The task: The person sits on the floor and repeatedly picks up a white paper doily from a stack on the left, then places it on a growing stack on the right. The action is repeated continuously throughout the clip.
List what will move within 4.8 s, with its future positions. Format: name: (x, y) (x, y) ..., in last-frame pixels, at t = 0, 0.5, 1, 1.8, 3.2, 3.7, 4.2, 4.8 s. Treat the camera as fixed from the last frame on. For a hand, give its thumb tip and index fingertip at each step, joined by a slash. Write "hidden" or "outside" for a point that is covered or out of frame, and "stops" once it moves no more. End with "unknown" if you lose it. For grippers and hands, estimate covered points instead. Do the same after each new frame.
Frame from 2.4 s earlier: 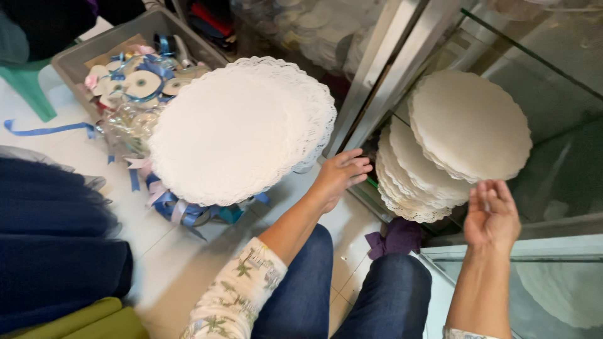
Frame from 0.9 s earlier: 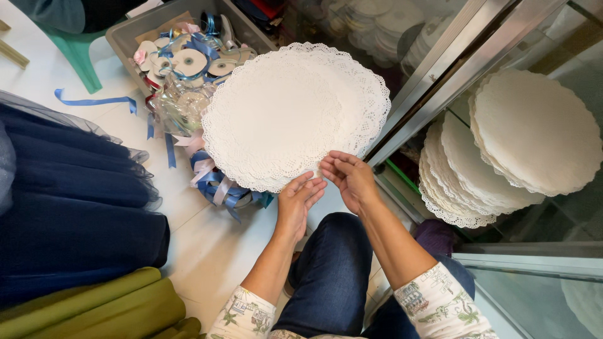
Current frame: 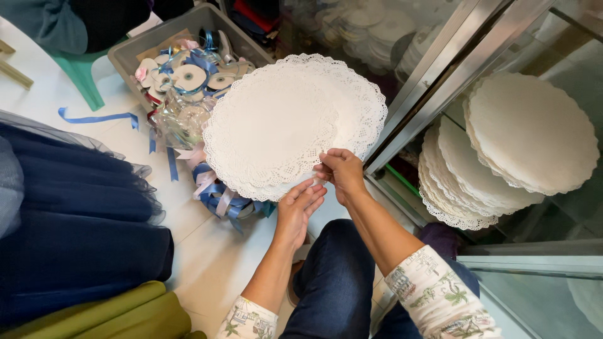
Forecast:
white paper doily: (273, 128) (293, 138) (303, 143) (352, 162) (537, 127) (534, 125) (534, 135) (534, 135)
left hand: (311, 189)/(312, 180) (283, 173)/(296, 168) (312, 191)/(295, 179) (341, 203)/(330, 192) (491, 142)/(479, 136) (482, 140)/(470, 127) (444, 162)/(435, 146) (310, 194)/(308, 178)
right hand: (321, 155)/(327, 153) (344, 174)/(348, 176) (351, 168)/(352, 165) (386, 190)/(391, 180) (536, 176)/(547, 177) (561, 179)/(564, 177) (509, 207)/(516, 198) (360, 168)/(357, 153)

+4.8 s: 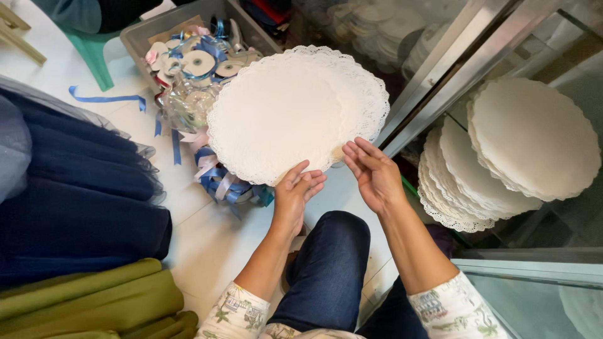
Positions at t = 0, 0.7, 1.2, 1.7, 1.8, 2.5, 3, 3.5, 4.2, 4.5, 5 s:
white paper doily: (275, 119) (275, 119) (275, 119) (275, 119) (275, 119) (274, 119) (286, 119) (304, 131) (373, 140) (446, 163) (544, 155)
left hand: (308, 175)/(307, 161) (307, 182)/(308, 172) (306, 181)/(309, 171) (304, 179)/(304, 168) (302, 179)/(303, 168) (295, 164)/(301, 170) (306, 167)/(313, 175) (298, 167)/(297, 163) (357, 182)/(351, 182) (416, 199)/(412, 201) (498, 179)/(488, 177)
right hand: (359, 154)/(358, 139) (343, 154)/(341, 143) (334, 158)/(332, 149) (327, 164)/(325, 155) (326, 164)/(325, 156) (328, 159)/(324, 156) (334, 150)/(335, 150) (344, 161)/(345, 156) (405, 181)/(407, 172) (460, 211)/(466, 202) (537, 212)/(546, 207)

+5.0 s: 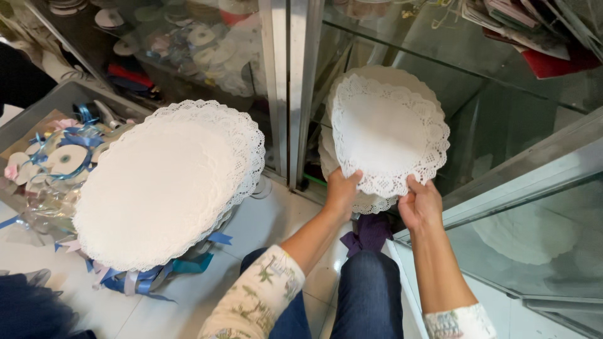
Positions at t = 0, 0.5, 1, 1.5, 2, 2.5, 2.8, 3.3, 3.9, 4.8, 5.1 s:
white paper doily: (389, 133) (390, 109) (390, 112) (388, 118) stops
white paper doily: (148, 195) (148, 195) (148, 195) (148, 195) (148, 195) (148, 195) (148, 195) (146, 198) (144, 200) (139, 205) (156, 208)
left hand: (364, 168)/(360, 167) (364, 132)/(360, 131) (367, 136)/(360, 135) (328, 175)/(322, 159) (201, 237)/(201, 221) (198, 244)/(199, 231) (203, 243)/(205, 232) (203, 243)/(206, 233) (207, 243)/(209, 231) (163, 242)/(171, 232) (178, 249)/(174, 238)
right hand: (413, 178)/(419, 171) (416, 149)/(426, 145) (417, 142)/(429, 139) (426, 173)/(434, 165) (259, 198)/(256, 183) (228, 207)/(225, 196) (228, 206)/(225, 196) (223, 207)/(220, 202) (213, 211)/(215, 208) (207, 217)/(209, 218) (217, 199)/(220, 197)

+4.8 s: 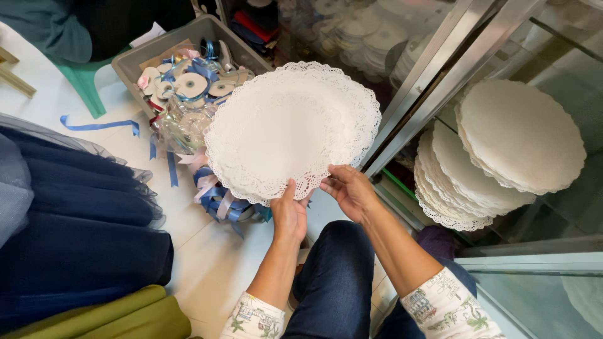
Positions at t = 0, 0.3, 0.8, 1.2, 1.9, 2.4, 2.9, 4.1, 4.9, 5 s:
white paper doily: (281, 137) (295, 143) (338, 154) (444, 167) (537, 144) (519, 132) (518, 131) (524, 135) stops
left hand: (290, 174)/(291, 169) (303, 185)/(295, 176) (335, 195)/(330, 189) (423, 204)/(417, 198) (494, 166)/(484, 165) (481, 148)/(477, 139) (480, 144)/(477, 136) (331, 196)/(326, 179) (323, 204)/(323, 191) (330, 207)/(330, 194)
right hand: (329, 167)/(330, 169) (341, 155)/(341, 154) (379, 179)/(381, 167) (470, 206)/(477, 193) (546, 192)/(558, 188) (526, 176)/(540, 180) (533, 174)/(549, 179) (393, 158)/(396, 141) (334, 162)/(335, 161) (332, 162)/(332, 161)

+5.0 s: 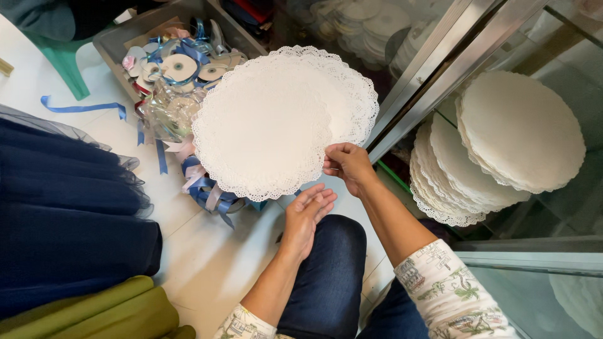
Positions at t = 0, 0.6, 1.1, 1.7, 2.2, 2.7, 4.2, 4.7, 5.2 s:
white paper doily: (262, 129) (279, 127) (298, 144) (362, 150) (485, 175) (559, 146) (526, 126) stops
left hand: (322, 199)/(323, 185) (294, 169)/(307, 167) (313, 182)/(311, 175) (352, 194)/(349, 188) (446, 212)/(443, 206) (502, 178)/(492, 174) (478, 140)/(470, 131) (472, 152)/(463, 135) (347, 177)/(345, 162)
right hand: (326, 152)/(326, 151) (338, 149)/(338, 148) (354, 150)/(352, 145) (397, 177)/(402, 161) (502, 212)/(513, 201) (557, 192)/(571, 187) (533, 179)/(538, 177) (514, 185)/(513, 181) (382, 146)/(381, 134)

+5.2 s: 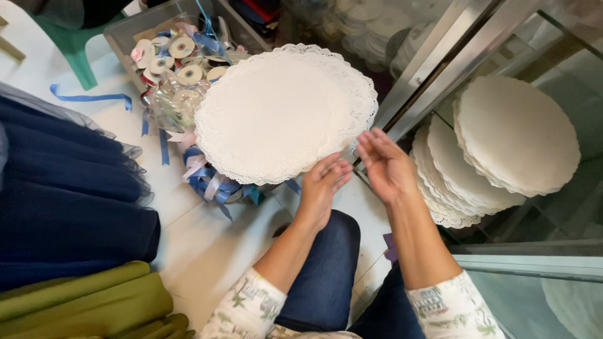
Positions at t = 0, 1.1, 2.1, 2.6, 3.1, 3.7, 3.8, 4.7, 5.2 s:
white paper doily: (264, 119) (268, 116) (294, 116) (327, 130) (426, 159) (524, 158) (530, 150) (524, 128) (523, 131)
left hand: (339, 169)/(338, 154) (311, 178)/(313, 171) (287, 164)/(288, 159) (304, 180)/(299, 172) (389, 192)/(388, 184) (474, 173)/(461, 165) (479, 162)/(469, 154) (496, 132)/(480, 124) (466, 146)/(449, 121)
right hand: (375, 141)/(376, 129) (327, 139)/(328, 142) (369, 118)/(339, 122) (367, 157)/(372, 144) (456, 198)/(460, 184) (537, 208)/(545, 202) (543, 190)/(553, 184) (522, 171)/(530, 179) (560, 173)/(557, 170)

